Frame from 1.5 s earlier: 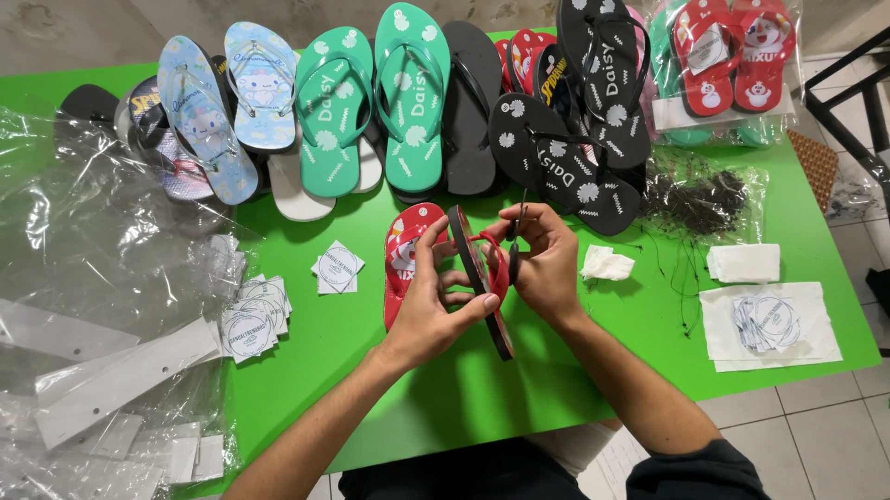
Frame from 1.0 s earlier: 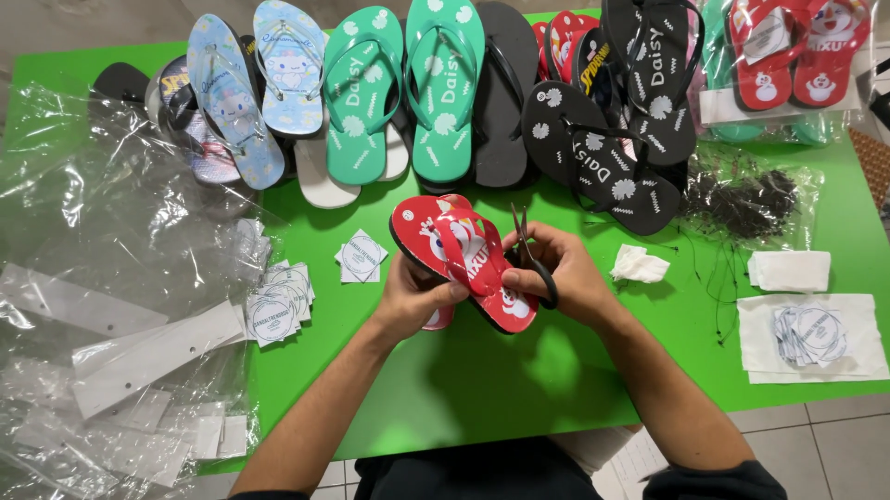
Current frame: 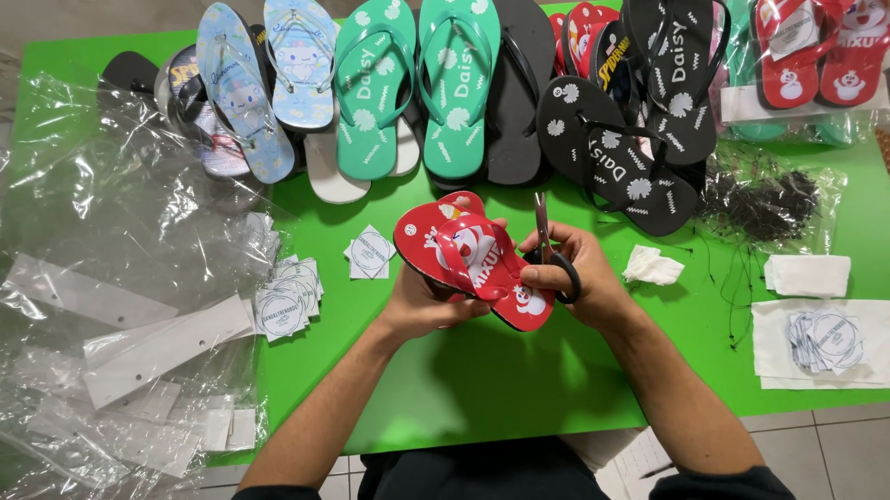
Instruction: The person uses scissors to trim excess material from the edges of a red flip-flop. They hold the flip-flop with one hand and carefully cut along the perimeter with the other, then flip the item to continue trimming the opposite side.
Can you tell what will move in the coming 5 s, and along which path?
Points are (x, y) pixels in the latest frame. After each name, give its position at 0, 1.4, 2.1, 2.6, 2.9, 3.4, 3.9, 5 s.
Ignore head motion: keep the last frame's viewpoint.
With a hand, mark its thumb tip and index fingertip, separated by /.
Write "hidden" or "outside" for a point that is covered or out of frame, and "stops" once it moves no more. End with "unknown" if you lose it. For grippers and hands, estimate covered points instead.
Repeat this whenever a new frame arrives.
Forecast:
red flip-flop with snowman print: (476, 264) (428, 158) (452, 161) (451, 177) (448, 174) (444, 170) (444, 174) hidden
black-handled scissors: (548, 250) (556, 219) (550, 226) (537, 215) (535, 217) stops
left hand: (492, 318)/(489, 248) (459, 209)/(449, 125) (452, 211)/(466, 116) (421, 225)/(456, 157) unknown
right hand: (519, 274)/(525, 249) (519, 225)/(547, 193) (551, 221)/(563, 215) (552, 210)/(554, 205) (550, 211)/(551, 207) (548, 207)/(552, 207) stops

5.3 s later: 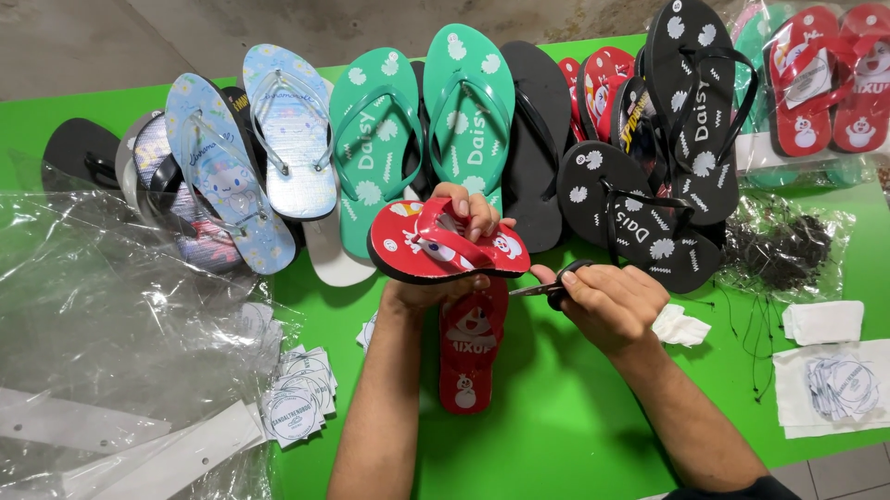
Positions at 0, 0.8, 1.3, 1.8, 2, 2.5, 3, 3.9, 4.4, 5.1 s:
black-handled scissors: (549, 287) (543, 273) (543, 270) (540, 269) (541, 269) (545, 270) (537, 276) (531, 284) stops
right hand: (555, 268)/(561, 278) (560, 267)/(564, 262) (557, 263)/(559, 261) (552, 261)/(558, 259) (556, 259)/(556, 257) (558, 253)/(546, 247) (553, 272)/(550, 256) (535, 282)/(535, 280) (535, 279)/(532, 281) (542, 274)/(537, 282)

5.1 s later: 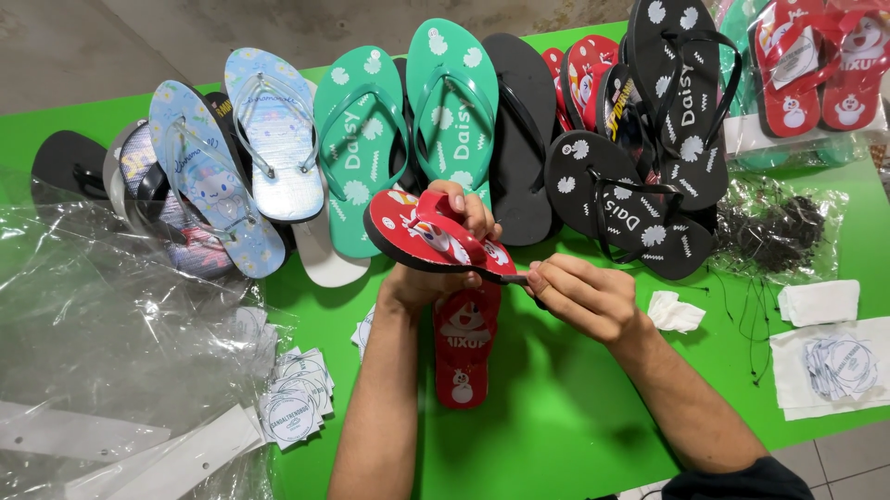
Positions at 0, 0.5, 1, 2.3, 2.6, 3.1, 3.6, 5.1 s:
left hand: (482, 288)/(458, 206) (479, 286)/(454, 206) (477, 286)/(453, 207) (462, 293)/(451, 209) (477, 280)/(448, 206) (435, 290)/(455, 217) (474, 283)/(453, 208) (434, 287)/(453, 213)

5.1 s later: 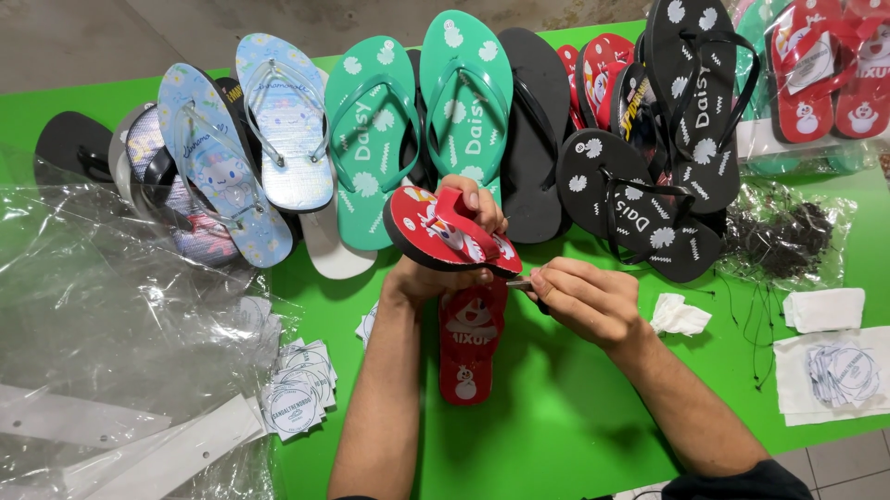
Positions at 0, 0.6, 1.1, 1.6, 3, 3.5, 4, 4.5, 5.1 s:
left hand: (444, 282)/(465, 207) (446, 278)/(468, 207) (440, 276)/(464, 206) (439, 275)/(463, 206) (463, 279)/(466, 199) (465, 278)/(466, 200) (467, 281)/(467, 202) (469, 284)/(467, 204) unknown

